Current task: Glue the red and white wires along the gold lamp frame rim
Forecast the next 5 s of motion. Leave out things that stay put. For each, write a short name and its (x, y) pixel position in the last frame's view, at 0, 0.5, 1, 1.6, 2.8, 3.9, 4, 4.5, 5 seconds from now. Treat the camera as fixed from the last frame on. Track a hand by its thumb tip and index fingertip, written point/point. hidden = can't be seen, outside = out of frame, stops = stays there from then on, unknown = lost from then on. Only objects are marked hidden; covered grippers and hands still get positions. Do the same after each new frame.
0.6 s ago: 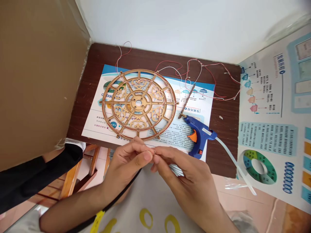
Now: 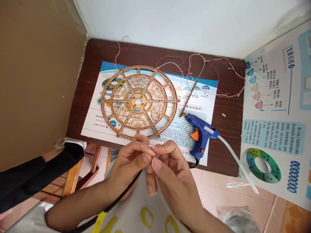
left hand: (150, 155)/(151, 156) (153, 155)/(154, 156) (150, 151)/(153, 149) (148, 146)/(152, 148) (149, 161)/(156, 159) (154, 162)/(159, 163) (154, 159)/(158, 161) (152, 151)/(152, 159) (152, 152)/(148, 163)
right hand: (155, 157)/(152, 156) (157, 154)/(156, 157) (156, 150)/(155, 152) (156, 144)/(154, 149) (159, 155)/(150, 165) (155, 159)/(151, 165) (155, 155)/(151, 160) (154, 156)/(149, 155) (158, 152)/(152, 159)

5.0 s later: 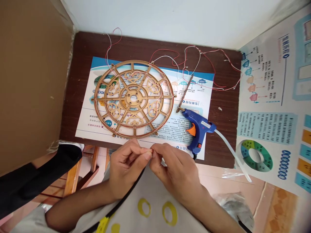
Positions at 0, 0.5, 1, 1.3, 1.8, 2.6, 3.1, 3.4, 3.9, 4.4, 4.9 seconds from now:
left hand: (149, 151)/(145, 162) (148, 147)/(145, 156) (151, 154)/(142, 161) (147, 148)/(142, 166) (147, 145)/(155, 151) (144, 143)/(149, 147) (148, 144)/(150, 150) (137, 135)/(139, 141) (106, 127)/(110, 131) (124, 134)/(123, 130) (133, 139)/(134, 131)
right hand: (155, 150)/(150, 157) (162, 151)/(159, 163) (154, 167)/(156, 169) (170, 158)/(161, 171) (170, 150)/(154, 150) (163, 153)/(146, 147) (173, 134)/(166, 144) (159, 126)/(154, 121) (151, 135)/(145, 130) (147, 134)/(139, 129) (145, 132)/(141, 129)

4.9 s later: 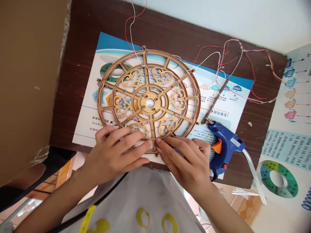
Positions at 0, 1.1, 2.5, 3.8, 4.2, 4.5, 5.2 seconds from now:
left hand: (149, 155)/(149, 143) (158, 161)/(154, 142) (154, 152)/(154, 141) (152, 148)/(152, 142) stops
right hand: (163, 146)/(158, 142) (166, 144)/(161, 142) (166, 145)/(159, 143) (159, 135)/(164, 141) (163, 133)/(166, 141) (166, 131)/(164, 140) (174, 148)/(169, 145)

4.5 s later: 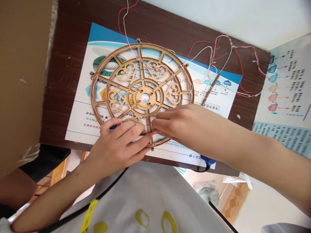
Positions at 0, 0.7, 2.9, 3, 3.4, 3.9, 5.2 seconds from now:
round gold lamp frame with red and white wires: (144, 96) (144, 98) (148, 103) (148, 103) (146, 100) (144, 101) (142, 99)
right hand: (162, 125)/(160, 134) (170, 141)/(165, 138) (178, 178)/(176, 171) (179, 160)/(175, 158) (175, 149)/(166, 146) (170, 154)/(167, 152) (166, 145)/(166, 148)

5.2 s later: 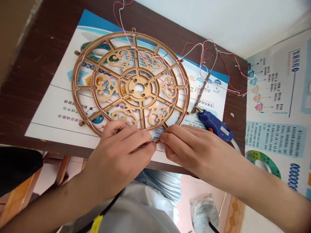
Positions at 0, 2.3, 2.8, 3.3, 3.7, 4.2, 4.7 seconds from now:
left hand: (147, 142)/(150, 152) (83, 169)/(78, 174) unknown

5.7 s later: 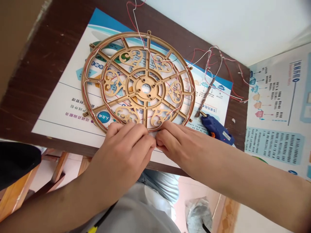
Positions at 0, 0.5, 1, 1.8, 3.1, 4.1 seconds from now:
right hand: (162, 142)/(159, 149) (162, 145)/(162, 149) (160, 149)/(166, 156) (166, 148)/(166, 157) (168, 151)/(165, 157) (179, 141)/(175, 154)

